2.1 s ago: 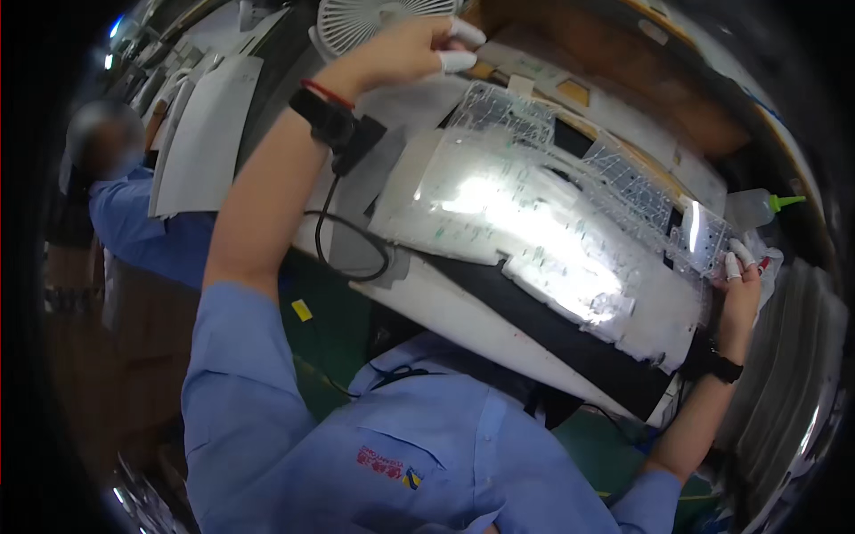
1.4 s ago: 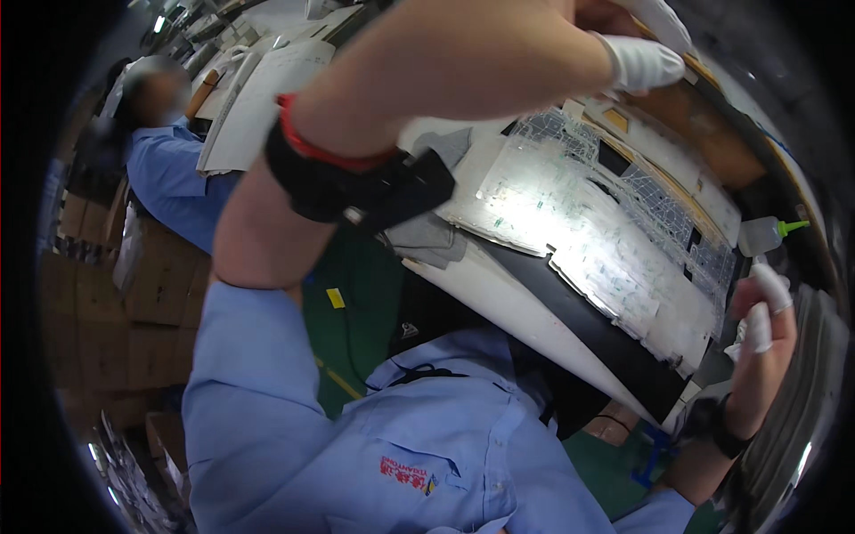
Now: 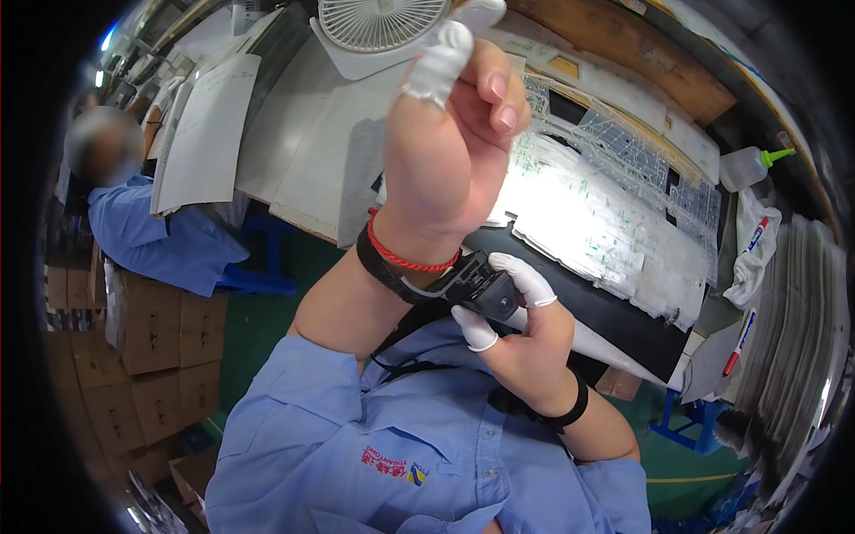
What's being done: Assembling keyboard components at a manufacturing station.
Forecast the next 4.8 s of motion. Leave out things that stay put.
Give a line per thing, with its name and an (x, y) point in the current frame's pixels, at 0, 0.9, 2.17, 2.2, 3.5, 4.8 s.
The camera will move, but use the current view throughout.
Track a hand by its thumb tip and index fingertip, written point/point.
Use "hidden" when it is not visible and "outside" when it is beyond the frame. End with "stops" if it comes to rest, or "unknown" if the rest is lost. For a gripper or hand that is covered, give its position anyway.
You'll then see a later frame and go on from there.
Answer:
black wrist camera with strap: (474, 284) (463, 272) (491, 253) (491, 252) (470, 295) (504, 335)
black wrist camera with strap: (532, 407) (525, 405) (532, 400) (532, 398) (537, 375) (673, 320)
left hand: (442, 32)/(505, 9) (472, 54)/(509, 40) (583, 134)/(582, 89) (587, 132)/(585, 88) (531, 106)/(513, 44) (643, 308)/(650, 203)
right hand: (461, 316)/(493, 258) (452, 307)/(477, 247) (490, 278)/(508, 229) (490, 276)/(508, 227) (552, 242)/(589, 194) unknown

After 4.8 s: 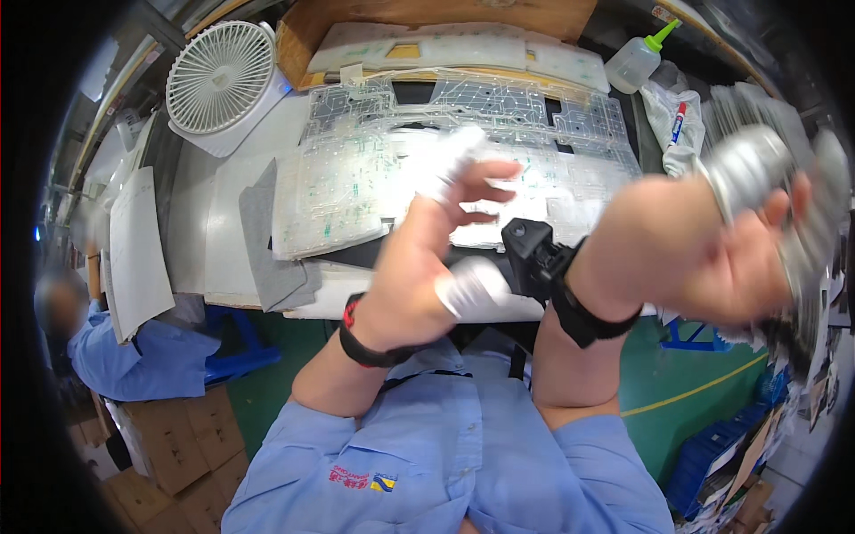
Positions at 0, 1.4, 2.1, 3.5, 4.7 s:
black wrist camera with strap: (367, 350) (389, 362) (414, 360) (354, 249) (355, 253)
black wrist camera with strap: (548, 267) (606, 393) (641, 342) (562, 342) (582, 314)
left hand: (507, 268)/(489, 148) (525, 438)/(581, 270) (562, 317)/(576, 249) (276, 141)/(282, 129) (281, 141)/(287, 132)
right hand: (775, 142)/(818, 152) (809, 259)/(811, 196) (699, 176)/(682, 142) (587, 135)/(549, 110) (613, 133)/(589, 95)

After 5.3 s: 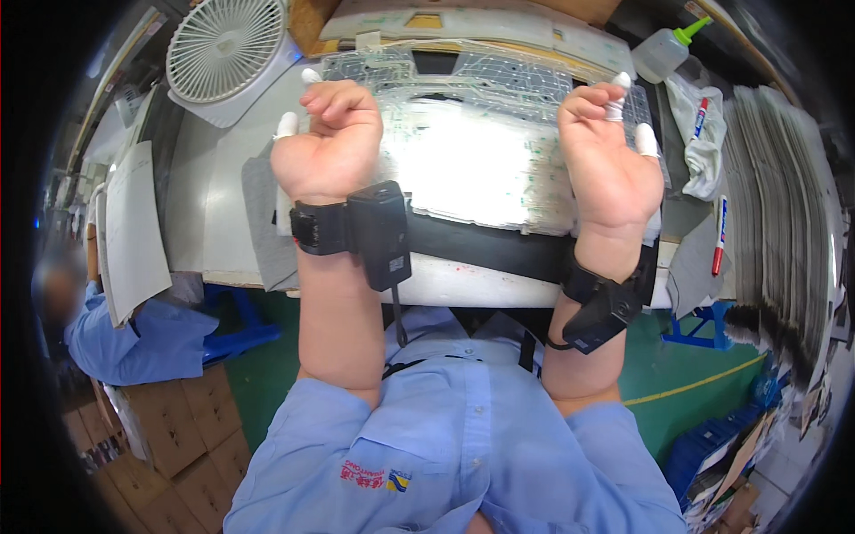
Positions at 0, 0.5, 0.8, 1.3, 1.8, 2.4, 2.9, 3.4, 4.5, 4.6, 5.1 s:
black wrist camera with strap: (363, 231) (369, 236) (370, 237) (370, 237) (372, 237) (374, 238) (378, 234) (412, 224) (467, 98) (471, 109) (462, 97)
black wrist camera with strap: (600, 307) (599, 307) (599, 307) (599, 307) (598, 308) (595, 307) (585, 305) (502, 385) (546, 301) (558, 301) (548, 202)
left hand: (295, 104)/(304, 94) (308, 90)/(317, 77) (308, 89)/(316, 77) (315, 91)/(309, 97) unknown
right hand: (645, 125)/(622, 86) (642, 130)/(622, 89) (642, 130)/(621, 89) (642, 127)/(622, 88) (642, 130)/(622, 89) (642, 127)/(621, 90) (641, 121)/(614, 81) (396, 229)/(425, 182) (537, 76)/(533, 60) (570, 73)/(571, 61) (625, 56)/(628, 41)

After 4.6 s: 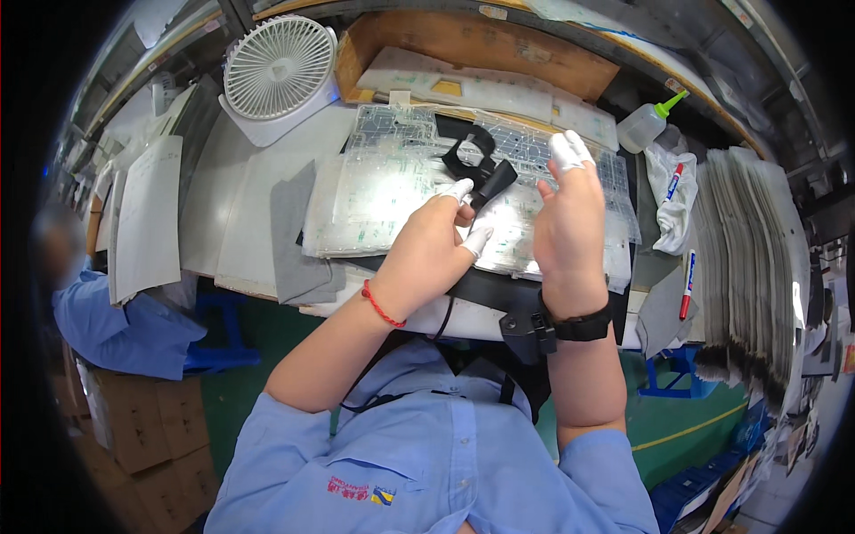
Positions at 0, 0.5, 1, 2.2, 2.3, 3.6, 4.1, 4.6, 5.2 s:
black wrist camera with strap: (540, 332) (536, 247) (520, 243) (467, 224) (465, 223) (470, 252) (449, 257) (394, 277) (362, 242)
left hand: (476, 234)/(467, 185) (555, 271)/(504, 182) (502, 222)/(477, 170) (407, 255)/(433, 231) (413, 265)/(436, 235) (487, 311)/(517, 281) (438, 263)/(274, 142) (410, 110)/(317, 54) (313, 84)/(344, 63)
right hand: (561, 147)/(563, 135) (605, 133)/(610, 119) (541, 246)/(563, 184) (496, 239)/(523, 167) (496, 233)/(523, 167) (498, 273)/(509, 175) (460, 285)/(510, 191) (403, 300)/(440, 209) (368, 296)/(386, 231)

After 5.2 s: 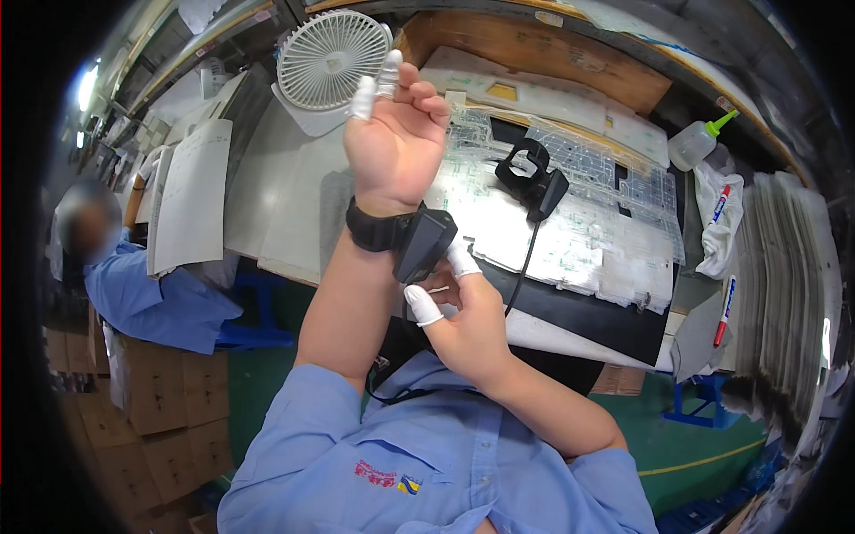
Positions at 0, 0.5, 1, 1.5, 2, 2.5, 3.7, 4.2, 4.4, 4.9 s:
black wrist camera with strap: (412, 239) (356, 271) (375, 268) (396, 267) (426, 288) (429, 284) (359, 249) (360, 244) (372, 257) (421, 305)
left hand: (371, 79)/(402, 61) (290, 122)/(286, 117) (281, 122)/(333, 76) (308, 134)/(355, 81) (498, 162)/(513, 115) (505, 169)/(515, 127) (408, 144)/(406, 107) (362, 128)/(369, 88) (268, 167)/(334, 79) (274, 271)/(334, 122)
right hand: (413, 293)/(436, 231) (384, 329)/(393, 270) (386, 308)/(408, 246) (400, 293)/(415, 244) (439, 279)/(433, 246) (442, 280)/(434, 246) (455, 335)/(440, 305) (563, 274)/(552, 245) (512, 294)/(507, 251) (414, 333)/(449, 250)

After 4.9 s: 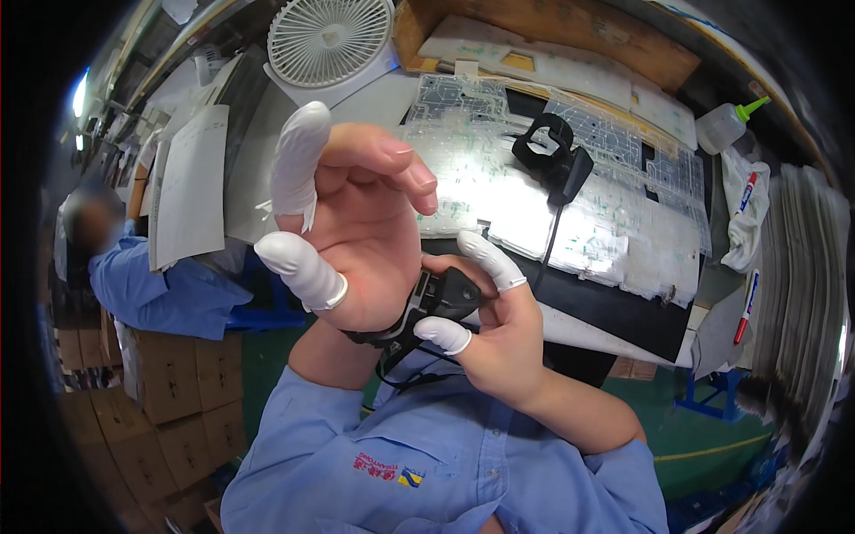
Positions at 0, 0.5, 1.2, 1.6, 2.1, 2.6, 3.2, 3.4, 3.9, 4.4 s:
black wrist camera with strap: (430, 302) (435, 304) (515, 277) (581, 260) (611, 269) (598, 304) (577, 321) (613, 308) (622, 296) (617, 284)
left hand: (252, 288)/(306, 105) (271, 294)/(294, 130) (514, 252)/(551, 180) (475, 431)/(536, 398) (536, 302)/(546, 212) (546, 338)/(560, 262) (505, 349)/(520, 298) (512, 350)/(530, 287) (571, 330)/(578, 250) (604, 338)/(580, 232)
right hand: (421, 333)/(461, 239) (426, 341)/(470, 248) (524, 268)/(562, 204) (639, 238)/(625, 182) (631, 234)/(575, 190) (638, 279)/(608, 193) (621, 308)/(597, 206) (644, 269)/(580, 196) (625, 250)/(559, 234) (650, 282)/(652, 261)

